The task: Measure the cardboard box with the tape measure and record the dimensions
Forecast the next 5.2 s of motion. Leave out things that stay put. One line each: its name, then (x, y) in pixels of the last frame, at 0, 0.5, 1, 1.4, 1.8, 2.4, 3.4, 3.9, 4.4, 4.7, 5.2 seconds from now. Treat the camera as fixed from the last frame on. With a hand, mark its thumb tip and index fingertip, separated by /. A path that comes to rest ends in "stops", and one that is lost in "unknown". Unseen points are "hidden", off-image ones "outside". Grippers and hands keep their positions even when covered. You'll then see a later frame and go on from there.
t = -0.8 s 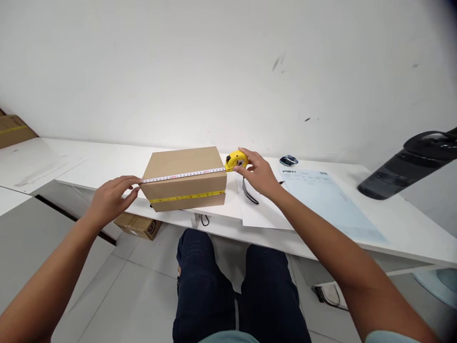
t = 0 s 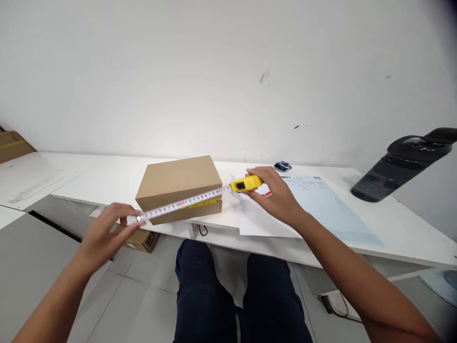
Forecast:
yellow tape measure: (246, 184) (203, 167) (195, 142) (190, 142) (187, 155) (190, 155) (203, 197) (211, 222) (248, 241) (250, 217) (244, 252)
cardboard box with yellow tape strip: (180, 188) (180, 188) (180, 188) (180, 188) (180, 188) (180, 188) (180, 188) (174, 194) (193, 193) (198, 193) (210, 190)
left hand: (142, 221)/(140, 215) (198, 200)/(197, 189) (203, 194)/(203, 189) (200, 202)/(201, 189) (197, 200)/(203, 188) (201, 195)/(201, 185) (209, 300)/(206, 277) (133, 223)/(139, 210) (133, 199)/(133, 191) (155, 185)/(142, 178) (218, 251)/(227, 247)
right hand: (246, 192)/(243, 172) (213, 165)/(201, 161) (207, 138)/(202, 139) (201, 142)/(199, 138) (199, 150)/(194, 153) (200, 149)/(194, 151) unknown

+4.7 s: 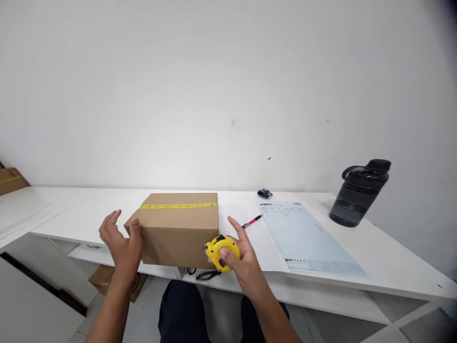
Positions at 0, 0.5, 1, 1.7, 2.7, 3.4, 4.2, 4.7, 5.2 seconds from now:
yellow tape measure: (223, 252) (212, 293) (258, 226) (233, 213) (243, 218) (185, 239) (214, 219) (227, 336) (212, 298)
cardboard box with yellow tape strip: (177, 228) (181, 211) stops
left hand: (135, 221)/(125, 215) (188, 293)/(196, 288) (109, 221)/(111, 215) (133, 230)/(136, 211) (137, 203)/(144, 196) (197, 195)/(196, 199) (193, 163)/(186, 173) (227, 331)/(223, 309) (218, 296)/(214, 293)
right hand: (220, 248)/(228, 219) (204, 303)/(211, 264) (253, 233)/(261, 213) (229, 215)/(231, 198) (236, 224)/(246, 204) (180, 233)/(172, 225) (214, 226)/(218, 214) outside/(235, 318) (262, 237)/(250, 227)

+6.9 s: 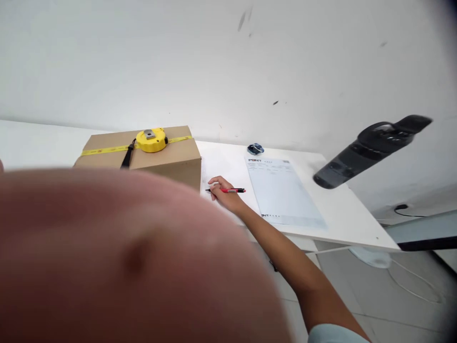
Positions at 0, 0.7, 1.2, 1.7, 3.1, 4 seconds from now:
right hand: (211, 186)/(209, 184) (210, 187)/(207, 185) (208, 185)/(213, 197) (208, 187)/(215, 199) (212, 185)/(217, 196) (213, 181)/(217, 194)

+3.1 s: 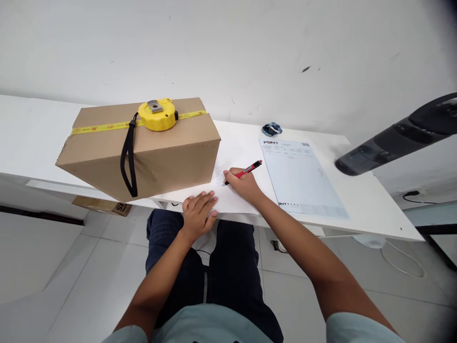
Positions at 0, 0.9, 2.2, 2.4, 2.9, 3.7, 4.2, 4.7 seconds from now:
yellow tape measure: (157, 114) (157, 114) (237, 259) (224, 250) (211, 205) (236, 120) (234, 121) (270, 103)
red and black pen: (243, 172) (245, 173) (225, 170) stops
left hand: (215, 210)/(217, 199) (219, 221)/(221, 204) outside/(222, 234) (197, 258)/(196, 211) (128, 229)/(136, 226) (64, 177)/(58, 155) (63, 177)/(60, 159) (17, 120)/(19, 101)
right hand: (225, 171)/(231, 183) (227, 167)/(230, 181) (193, 277)/(220, 200) (210, 265)/(226, 220) (193, 218)/(209, 185) (228, 128)/(239, 105) (226, 129)/(237, 107) (256, 121)/(281, 86)

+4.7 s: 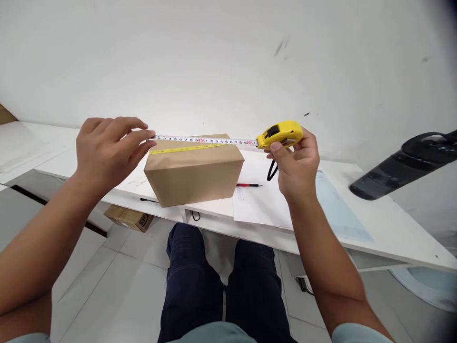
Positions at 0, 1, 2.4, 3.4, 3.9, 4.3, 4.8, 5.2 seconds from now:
yellow tape measure: (281, 135) (245, 182) (261, 231) (268, 171) (258, 164) (256, 192) (274, 205) (250, 208)
cardboard box with yellow tape strip: (194, 170) (194, 170) (194, 170) (197, 188) (199, 197) stops
left hand: (149, 142)/(150, 134) (208, 138)/(210, 137) (229, 200)/(240, 200) unknown
right hand: (272, 145)/(287, 127) (239, 179)/(252, 159) (243, 233)/(257, 213) (265, 170)/(256, 163) (249, 169)/(245, 160) (246, 199)/(248, 190) (263, 214)/(273, 196) (248, 214)/(264, 193)

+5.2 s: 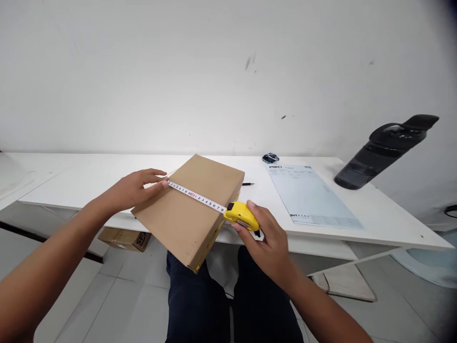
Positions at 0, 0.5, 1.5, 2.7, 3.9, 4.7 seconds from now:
yellow tape measure: (242, 216) (241, 212) (227, 268) (230, 255) (236, 239) (235, 238)
red and black pen: (246, 184) (246, 184) (246, 184) (235, 178) (255, 190) (255, 190)
right hand: (239, 223)/(248, 202) (235, 220)/(245, 198) (221, 271)/(227, 250) (248, 179)/(243, 175) (238, 190)/(243, 200) (239, 189)/(241, 200)

